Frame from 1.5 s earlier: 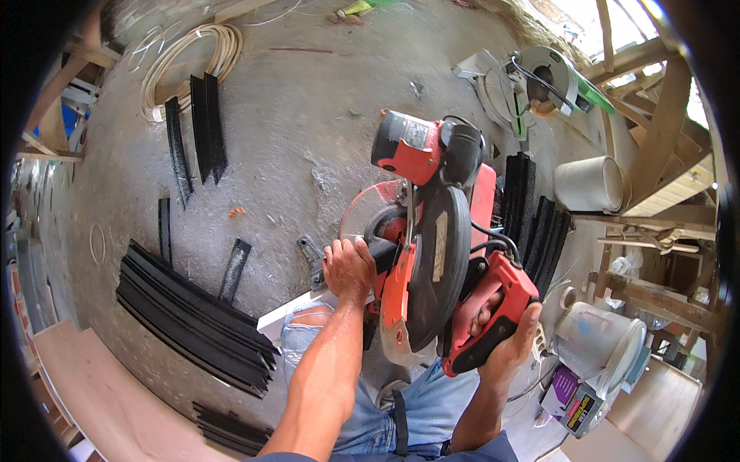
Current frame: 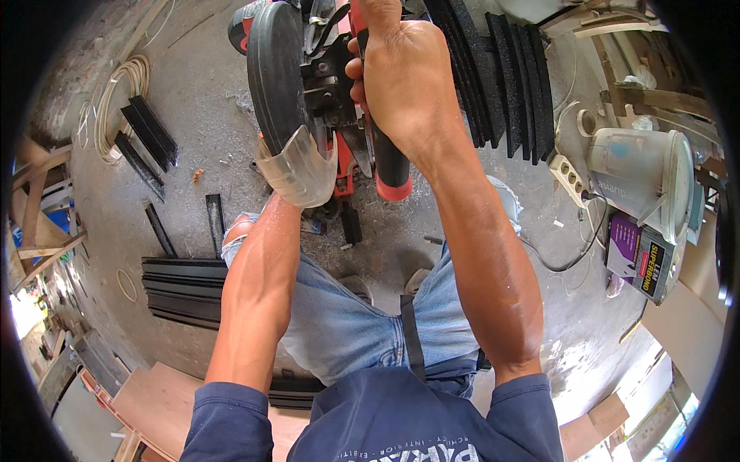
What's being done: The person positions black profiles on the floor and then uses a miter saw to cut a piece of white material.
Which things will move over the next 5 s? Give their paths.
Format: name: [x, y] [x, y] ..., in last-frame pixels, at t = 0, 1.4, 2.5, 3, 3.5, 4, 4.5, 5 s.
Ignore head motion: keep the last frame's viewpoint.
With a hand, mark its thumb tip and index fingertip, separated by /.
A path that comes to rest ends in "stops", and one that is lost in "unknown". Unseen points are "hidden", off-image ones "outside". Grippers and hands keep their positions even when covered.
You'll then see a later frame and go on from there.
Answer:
red and black miter saw: [312, 92] [275, 91] [328, 66] [307, 100] [317, 71] stops
black profile strip: hidden hidden [319, 110] [319, 129] [318, 133] stops
long white bar: hidden [314, 192] [287, 203] [282, 203] [278, 203] [307, 186] [309, 183] [304, 189]
right hand: outside/[359, 58] outside/[371, 39] outside outside [351, 123]/[359, 114] [338, 116]/[348, 107] [340, 114]/[346, 112] [334, 115]/[344, 115]

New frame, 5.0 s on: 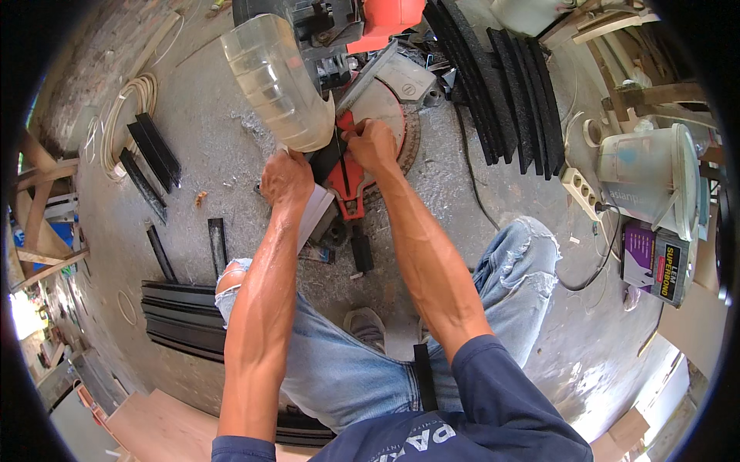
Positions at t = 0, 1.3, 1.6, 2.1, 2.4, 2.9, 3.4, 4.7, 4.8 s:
red and black miter saw: [330, 81] [330, 81] [330, 81] [330, 81] [330, 81] [330, 81] [334, 80] [353, 106] [355, 106]
black profile strip: [325, 161] [312, 165] [311, 165] [320, 164] [321, 181] [325, 167] [328, 160] stops
long white bar: [312, 214] [306, 209] [305, 210] [309, 216] [312, 220] [285, 240] stops
left hand: [294, 147]/[290, 161] [308, 231]/[297, 180] [307, 231]/[296, 185] [289, 167]/[280, 173] [289, 168]/[283, 183] [306, 168]/[297, 184] [310, 164]/[302, 183] stops
right hand: [343, 136]/[353, 137] [343, 133]/[349, 137] [341, 134]/[349, 137] [342, 137]/[351, 138] [347, 139]/[357, 141] outside [418, 12]/outside [442, 155]/[479, 94] [441, 158]/[479, 97]

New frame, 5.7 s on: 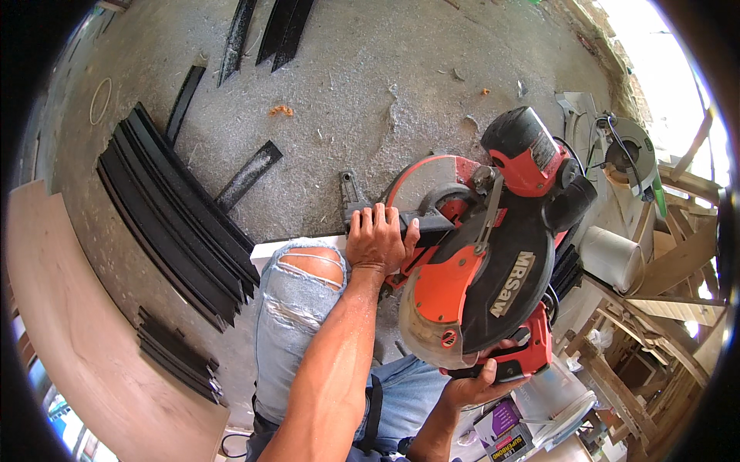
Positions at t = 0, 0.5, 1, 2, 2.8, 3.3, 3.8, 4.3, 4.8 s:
red and black miter saw: [488, 256] [488, 257] [483, 258] [490, 248] [494, 248] [492, 247] [492, 247] [497, 243] [499, 242]
black profile strip: [425, 232] [426, 231] [425, 231] [426, 224] [430, 224] [430, 225] [434, 223] stops
left hand: [414, 222]/[389, 219] [415, 222]/[389, 219] [415, 221]/[390, 219] [401, 232]/[397, 203] [404, 230]/[401, 208] [404, 227]/[401, 206] [408, 229]/[407, 208] [418, 234]/[422, 211] [415, 241]/[413, 230]
right hand: [493, 362]/[529, 348] [488, 362]/[527, 349] [483, 361]/[522, 349] [486, 353]/[527, 347] [487, 353]/[531, 344] [489, 354]/[532, 345] [488, 353]/[534, 346] [501, 354]/[544, 341] [498, 349]/[519, 340]

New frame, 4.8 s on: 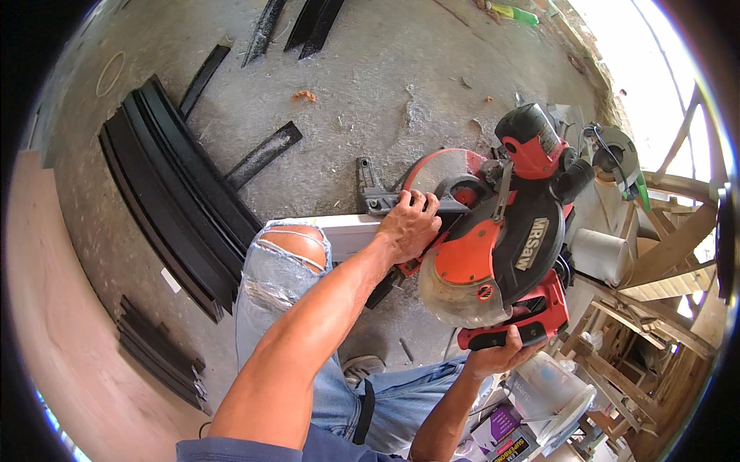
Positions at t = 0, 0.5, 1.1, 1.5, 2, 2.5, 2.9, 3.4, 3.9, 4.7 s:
right hand: [512, 330]/[530, 321] [513, 332]/[545, 319] [511, 334]/[548, 326] [502, 334]/[529, 320] [505, 333]/[529, 320] [512, 334]/[523, 323] [505, 328]/[520, 329] [504, 332]/[523, 322] [502, 337]/[523, 320] [498, 341]/[521, 327]

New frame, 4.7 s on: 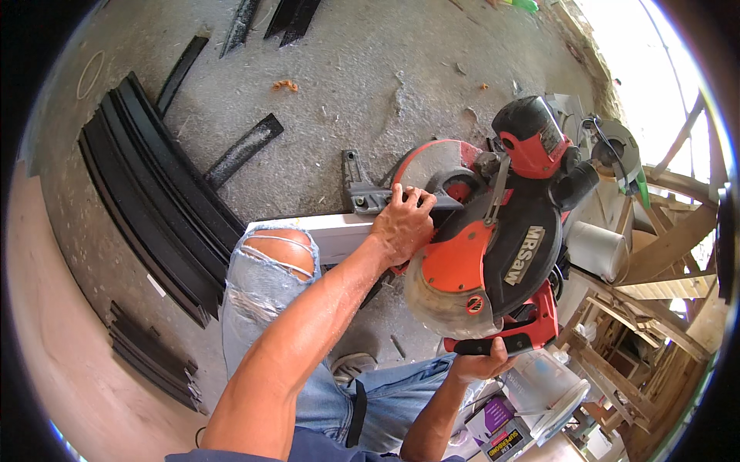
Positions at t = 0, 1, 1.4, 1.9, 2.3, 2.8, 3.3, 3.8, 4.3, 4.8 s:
red and black miter saw: [497, 229] [499, 230] [497, 229] [492, 230] [488, 232] [479, 229] [486, 232] [481, 231] [474, 233] [473, 237]
black profile strip: [442, 208] [442, 208] [442, 208] [441, 210] [444, 209] [439, 206] [433, 214] stops
left hand: [416, 228]/[412, 222] [417, 228]/[412, 224] [419, 229]/[414, 226] [421, 227]/[415, 224] [420, 229]/[417, 222] [420, 232]/[418, 221] [417, 210]/[415, 198] [417, 193]/[391, 191] [413, 200]/[388, 200] [415, 202]/[391, 196]
right hand: [492, 343]/[516, 329] [494, 345]/[512, 328] [494, 344]/[513, 328] [488, 343]/[508, 326] [474, 341]/[502, 325] [460, 332]/[468, 328] [462, 328]/[475, 315] [459, 331]/[474, 315] [460, 342]/[482, 319] [449, 347]/[478, 326]

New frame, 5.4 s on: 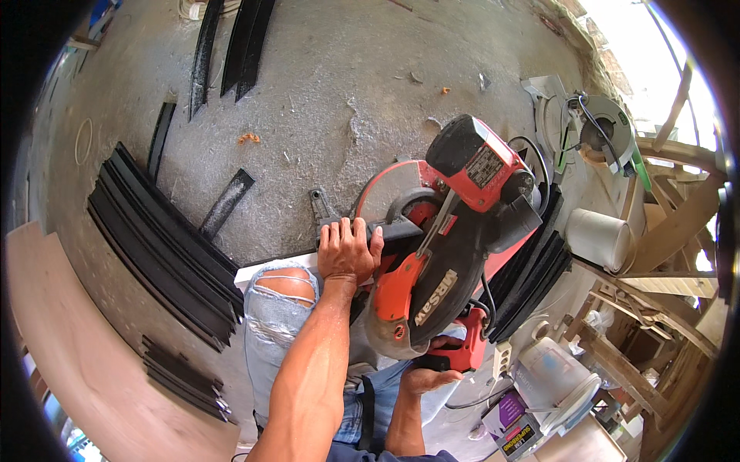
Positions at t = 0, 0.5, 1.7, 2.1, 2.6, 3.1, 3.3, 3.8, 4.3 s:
right hand: [458, 378]/[457, 334] [457, 369]/[459, 340] [501, 373]/[464, 338] [499, 378]/[473, 334] [521, 373]/[486, 345] [515, 371]/[479, 343] [510, 372]/[474, 344] stops

